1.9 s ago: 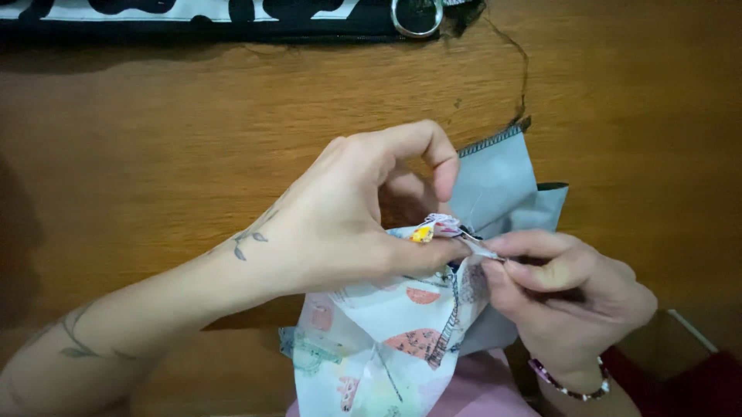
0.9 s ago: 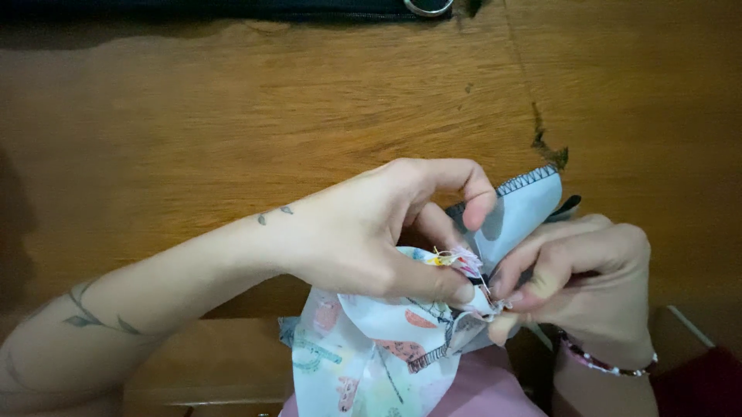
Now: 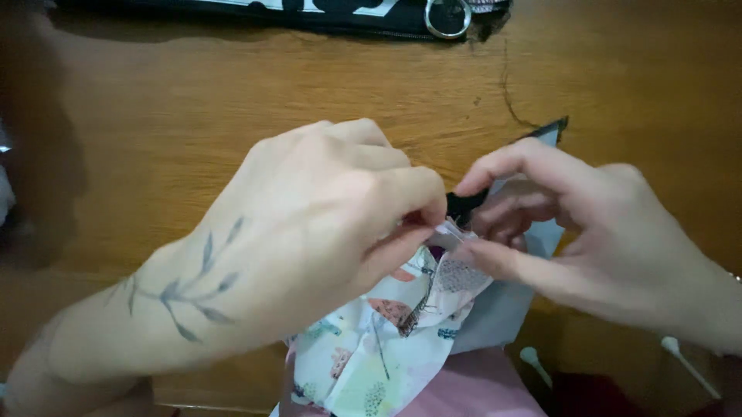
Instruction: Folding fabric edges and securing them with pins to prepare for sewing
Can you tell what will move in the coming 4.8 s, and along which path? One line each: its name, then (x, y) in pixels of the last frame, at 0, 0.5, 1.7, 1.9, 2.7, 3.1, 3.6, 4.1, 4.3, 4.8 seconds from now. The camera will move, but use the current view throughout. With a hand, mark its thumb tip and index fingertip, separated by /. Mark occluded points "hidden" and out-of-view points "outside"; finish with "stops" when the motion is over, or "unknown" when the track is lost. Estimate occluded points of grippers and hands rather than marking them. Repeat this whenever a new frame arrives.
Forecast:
patterned fabric pouch with grey lining: (429, 290) (414, 286) (403, 289) (404, 283) (411, 288) (408, 283) (403, 283) (402, 283) (402, 280) (402, 273)
left hand: (435, 227)/(420, 224) (397, 226)/(402, 231) (419, 232)/(407, 231) (421, 227)/(397, 218) (404, 226)/(422, 207) (404, 202)/(411, 199) (396, 213)/(401, 218) (418, 215)/(413, 217) (403, 226)/(405, 222) (410, 225)/(388, 183)
right hand: (464, 266)/(465, 199) (455, 244)/(461, 236) (453, 251)/(449, 223) (445, 241)/(432, 199) (446, 225)/(444, 219) (455, 216)/(442, 213) (451, 209)/(435, 193) (445, 218)/(440, 207) (441, 239)/(445, 212) (448, 241)/(448, 220)

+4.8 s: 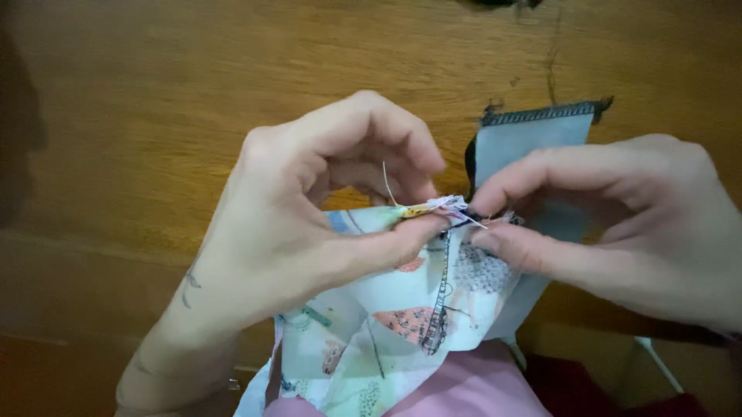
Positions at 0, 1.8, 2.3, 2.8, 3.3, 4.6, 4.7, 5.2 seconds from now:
patterned fabric pouch with grey lining: (429, 278) (434, 294) (435, 298) (449, 290) (489, 315) (432, 317) stops
sewing pin: hidden hidden hidden hidden hidden (537, 285) (536, 288) (518, 264)
left hand: (449, 227)/(431, 175) (418, 245)/(492, 181) (486, 251)/(496, 184) (469, 252)/(440, 181) (474, 276)/(430, 203) (479, 256)/(410, 213) (479, 262)/(410, 213) (484, 259)/(419, 213)

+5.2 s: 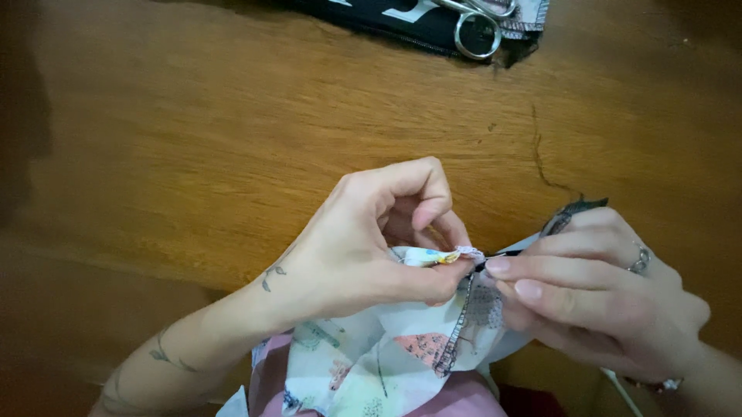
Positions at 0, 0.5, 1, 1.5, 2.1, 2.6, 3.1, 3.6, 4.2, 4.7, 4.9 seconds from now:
patterned fabric pouch with grey lining: (423, 322) (428, 319) (432, 320) (438, 320) (422, 328) (430, 329) (453, 315) (447, 310) (476, 283) (466, 300) (475, 348)
left hand: (469, 271)/(414, 231) (465, 268)/(413, 225) (477, 264)/(422, 249) (476, 269)/(468, 246) (474, 288)/(468, 268) (483, 291)/(461, 266) (490, 250)/(483, 238) (463, 288)/(476, 231) (460, 261)/(454, 212) (501, 284)/(482, 252) (542, 354)/(534, 305)
right hand: (503, 309)/(512, 281) (489, 302)/(495, 287) (481, 285)/(498, 274) (495, 299)/(521, 293) (513, 339)/(533, 324) (516, 325)/(527, 313) (510, 289)/(504, 267) (485, 286)/(493, 247) (533, 245)/(556, 213) (526, 314)/(553, 237) (508, 330)/(544, 287)

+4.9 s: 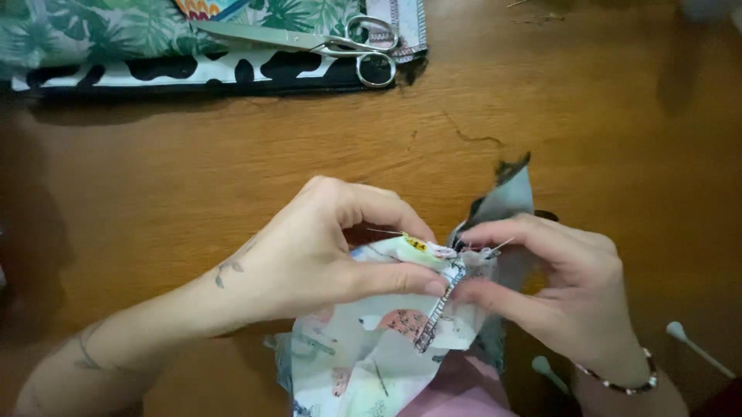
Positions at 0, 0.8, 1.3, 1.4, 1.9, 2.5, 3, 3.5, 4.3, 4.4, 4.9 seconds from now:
patterned fabric pouch with grey lining: (412, 310) outside outside outside outside outside outside outside (450, 247) (442, 222) (446, 288)
left hand: (439, 292)/(439, 258) outside outside outside outside outside outside outside (264, 199)/(278, 232) (254, 133)/(259, 176) (308, 337)/(352, 247)
right hand: (451, 292)/(468, 246) outside/(442, 408) outside outside/(445, 416) outside outside outside (578, 383)/(616, 383) (506, 128)/(573, 159) (527, 105)/(575, 122) (575, 188)/(527, 190)

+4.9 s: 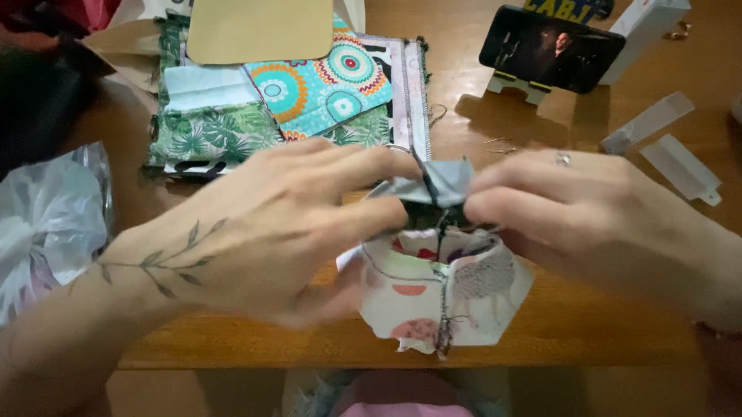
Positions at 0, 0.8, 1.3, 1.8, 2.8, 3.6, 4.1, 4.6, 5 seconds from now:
patterned fabric pouch with grey lining: (438, 255) (449, 248) (421, 268) (433, 281) (419, 274) (415, 285) (415, 285) (420, 294) (424, 289)
left hand: (370, 269)/(396, 221) (420, 244)/(429, 203) (376, 316)/(367, 313) (422, 292)/(422, 277) (436, 299)/(404, 230) (364, 253)/(412, 225) (368, 283)/(384, 240) (382, 308)/(396, 280) (403, 280)/(376, 284)
right hand: (500, 213)/(478, 214) (470, 276)/(474, 201) (495, 293)/(475, 289) (476, 318)/(478, 306) (483, 307)/(475, 285) (472, 350)/(472, 264) (469, 336)/(446, 281) (471, 337)/(445, 287) (476, 331)/(455, 281)

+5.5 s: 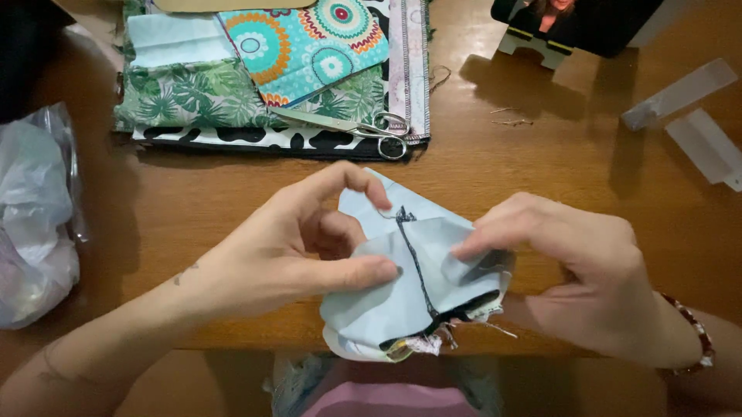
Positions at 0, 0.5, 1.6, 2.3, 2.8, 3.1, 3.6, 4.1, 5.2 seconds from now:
patterned fabric pouch with grey lining: (412, 272) (409, 259) (407, 299) (405, 277) (398, 274) (395, 269) (392, 269) (407, 307) (388, 276)
left hand: (389, 273)/(381, 217) (421, 312)/(390, 218) (406, 256)/(381, 270) (413, 262)/(412, 251) (396, 260)/(379, 253) (388, 247)/(389, 237) (394, 270)/(374, 241) (348, 294)/(355, 319) (400, 287)/(393, 224)
right hand: (471, 302)/(460, 254) (454, 272)/(436, 247) (432, 284)/(428, 260) (430, 273)/(442, 259) (433, 267)/(436, 257) (431, 272)/(434, 253) (428, 275)/(433, 258) (452, 342)/(455, 325) (431, 281)/(435, 258)

